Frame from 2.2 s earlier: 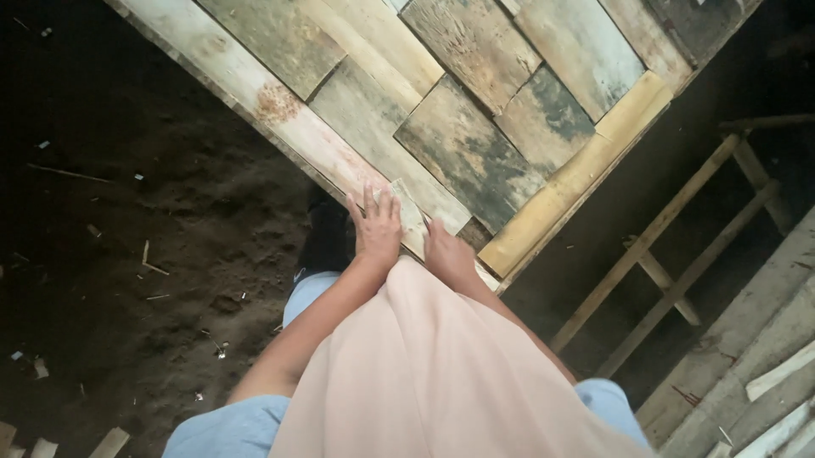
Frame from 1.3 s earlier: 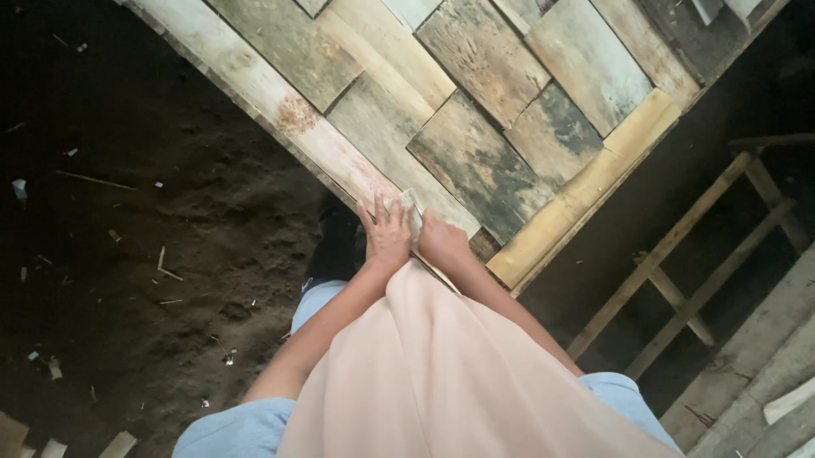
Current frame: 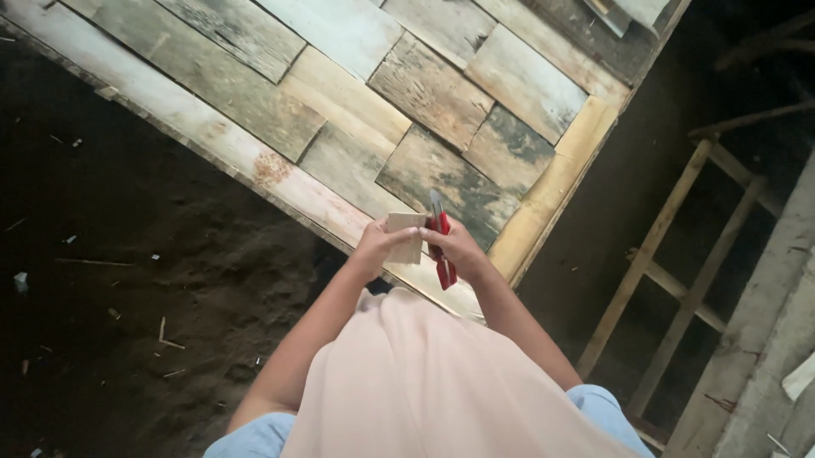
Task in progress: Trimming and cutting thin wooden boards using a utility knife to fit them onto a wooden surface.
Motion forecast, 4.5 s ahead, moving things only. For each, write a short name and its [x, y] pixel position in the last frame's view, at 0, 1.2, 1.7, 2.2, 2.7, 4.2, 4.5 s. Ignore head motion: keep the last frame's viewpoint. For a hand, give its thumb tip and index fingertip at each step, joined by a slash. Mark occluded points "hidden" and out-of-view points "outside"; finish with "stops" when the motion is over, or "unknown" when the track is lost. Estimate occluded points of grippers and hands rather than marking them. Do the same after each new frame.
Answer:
red utility knife: [441, 242] [446, 247] [472, 243] [483, 268] [494, 278] [498, 270] [486, 300]
small pale rectangular veneer piece: [404, 238] [416, 207] [402, 226] [446, 241] [458, 265] [464, 266] [472, 274]
left hand: [416, 232]/[411, 223] [366, 204]/[369, 197] [387, 223]/[385, 216] [427, 248]/[422, 231] [427, 271]/[434, 239] [433, 278]/[448, 262] [454, 278]/[472, 256]
right hand: [416, 231]/[425, 232] [431, 226]/[440, 217] [452, 219]/[461, 224] [463, 256]/[469, 246] [477, 275]/[481, 267] [490, 272]/[494, 270] [480, 294]/[477, 297]

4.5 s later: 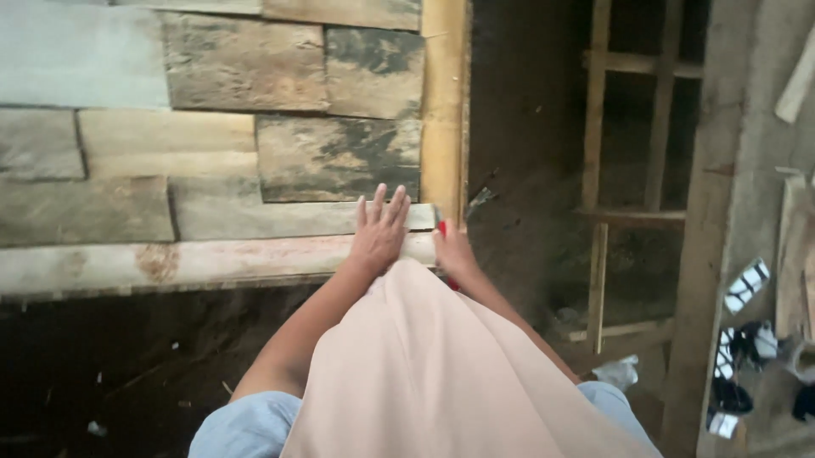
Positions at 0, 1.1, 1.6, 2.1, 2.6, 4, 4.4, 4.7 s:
red utility knife: [443, 234] [435, 221] [432, 218] [434, 230] [433, 227] [441, 255] [440, 239] [439, 227]
left hand: [403, 229]/[407, 198] [414, 235]/[420, 202] stops
right hand: [433, 234]/[435, 234] [431, 227]/[431, 212] [438, 223]/[435, 215] [430, 238]/[437, 239] [432, 236]/[437, 235] [433, 233]/[437, 234] [441, 254]/[442, 251] [439, 233]/[442, 235]

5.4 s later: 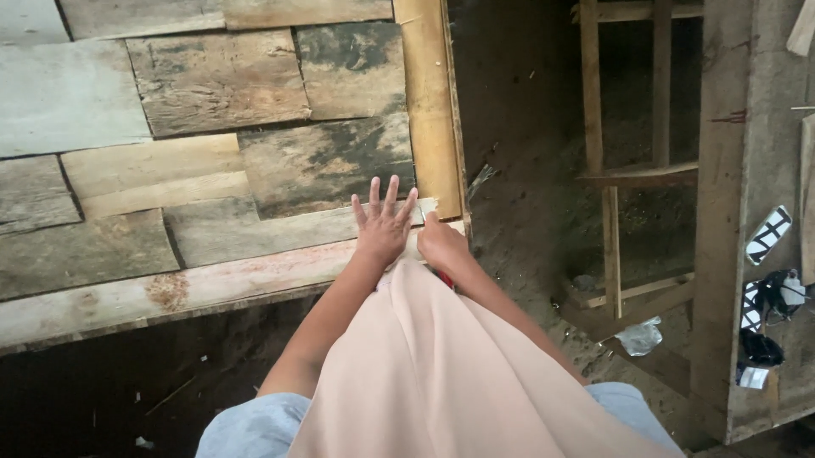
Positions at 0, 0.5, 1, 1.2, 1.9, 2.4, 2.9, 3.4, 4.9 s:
red utility knife: [432, 247] [442, 234] [421, 225] [397, 221] [327, 185] [305, 159] [307, 168] [312, 170] [310, 160]
small pale rectangular veneer piece: [418, 211] [418, 212] [355, 184] [303, 156] [297, 158] [293, 156] [296, 154] stops
left hand: [409, 223]/[416, 194] [406, 221]/[418, 199] [336, 186]/[347, 175] [292, 165]/[299, 154] [301, 173]/[279, 137] [299, 171]/[282, 135] [296, 171]/[280, 134] [298, 171]/[282, 136] [301, 174]/[286, 140]
right hand: [428, 232]/[430, 231] [438, 240]/[446, 239] [411, 208]/[414, 209] [381, 206]/[388, 196] [311, 167]/[322, 163] [301, 162]/[314, 162] [303, 176]/[318, 174] [305, 173]/[323, 170] [309, 168]/[321, 166]

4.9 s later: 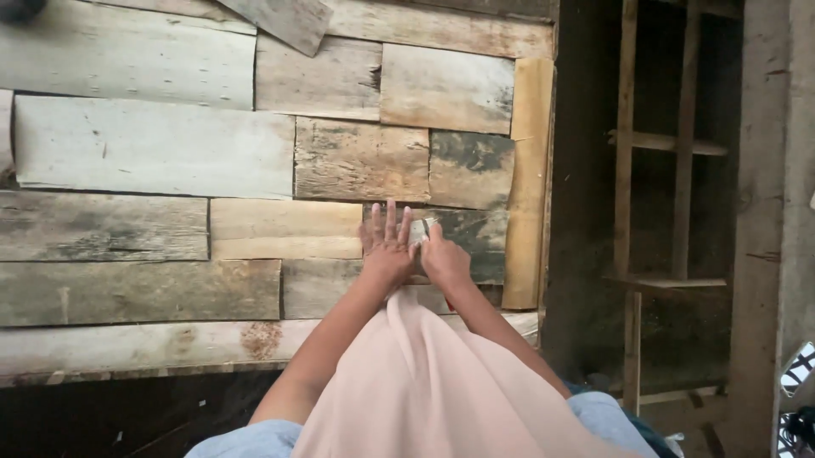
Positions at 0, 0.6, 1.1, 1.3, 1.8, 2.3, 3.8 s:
red utility knife: [428, 234] [426, 239] [431, 253] [430, 234] stops
right hand: [428, 241]/[434, 240] [425, 246]/[431, 246] [432, 261]/[438, 259] [428, 245]/[435, 243] [425, 239]/[434, 233] [424, 245]/[432, 248] [422, 244]/[432, 246]

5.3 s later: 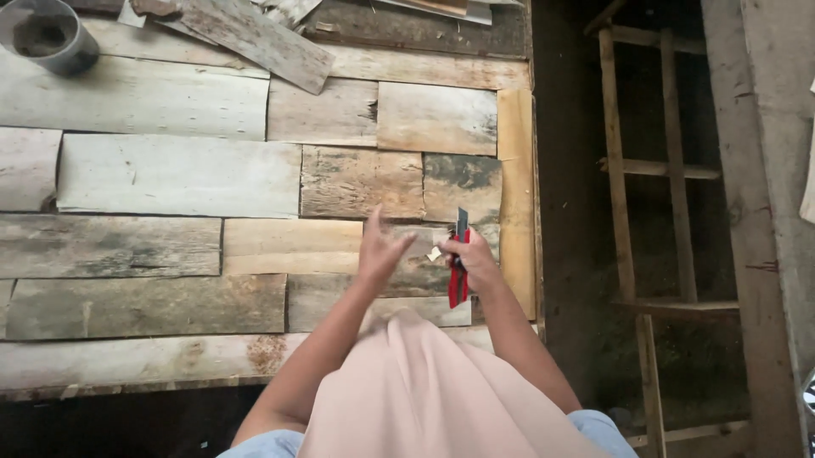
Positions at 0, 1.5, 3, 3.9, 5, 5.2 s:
red utility knife: [458, 257] [427, 271] [422, 268] [429, 274] [507, 256] [482, 261]
small pale rectangular veneer piece: [429, 239] [411, 245] [411, 244] [411, 244] [415, 244] [428, 247]
tiny square veneer offcut: [434, 254] [434, 254] [434, 254] [434, 254] [490, 229] [508, 226]
tiny cream veneer chip: hidden hidden hidden hidden [496, 222] [519, 216]
left hand: [419, 237]/[380, 204] [408, 259]/[400, 229] [404, 252]/[401, 237] [403, 246]/[402, 238] [404, 248]/[414, 235] [419, 249]/[420, 224]
right hand: [440, 246]/[452, 237] [421, 253]/[427, 245] [416, 256]/[421, 254] [425, 258]/[426, 257] [493, 238]/[511, 225] [455, 244]/[468, 243]

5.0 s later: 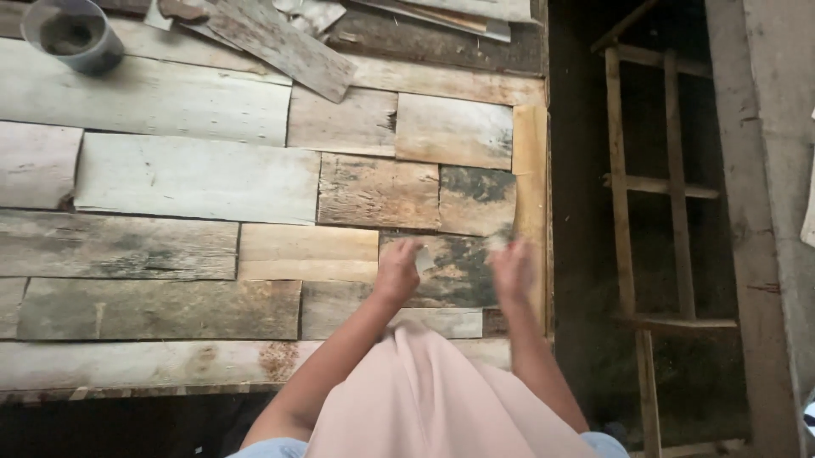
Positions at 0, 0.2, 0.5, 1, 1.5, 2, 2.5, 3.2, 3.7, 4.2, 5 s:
red utility knife: [512, 270] [488, 274] [467, 287] [507, 284] [516, 297] [517, 293] [442, 275] [477, 285] [521, 320] [504, 318] [493, 306]
small pale rectangular veneer piece: [422, 257] [435, 259] [434, 265] [423, 287] [423, 287] [423, 287] [423, 282] [445, 272] [492, 311] [474, 311] [470, 309]
tiny square veneer offcut: [495, 243] [516, 244] stops
tiny cream veneer chip: [502, 237] [526, 234] stops
left hand: [410, 260]/[421, 248] [426, 261]/[428, 237] [425, 270]/[418, 242] [400, 306]/[385, 271] [377, 296]/[374, 275] [375, 298]/[372, 270] [406, 316]/[411, 301] [431, 317]/[431, 297] [444, 327]/[455, 307] [441, 329]/[459, 308] [449, 324]/[457, 306]
right hand: [498, 252]/[516, 240] [461, 257]/[475, 256] [446, 273]/[454, 267] [488, 287]/[502, 279] [499, 286]/[508, 285] [506, 279]/[514, 278] [430, 290]/[431, 260] [458, 279]/[459, 254] [503, 315]/[506, 301] [487, 314]/[493, 303] [486, 317]/[489, 305]

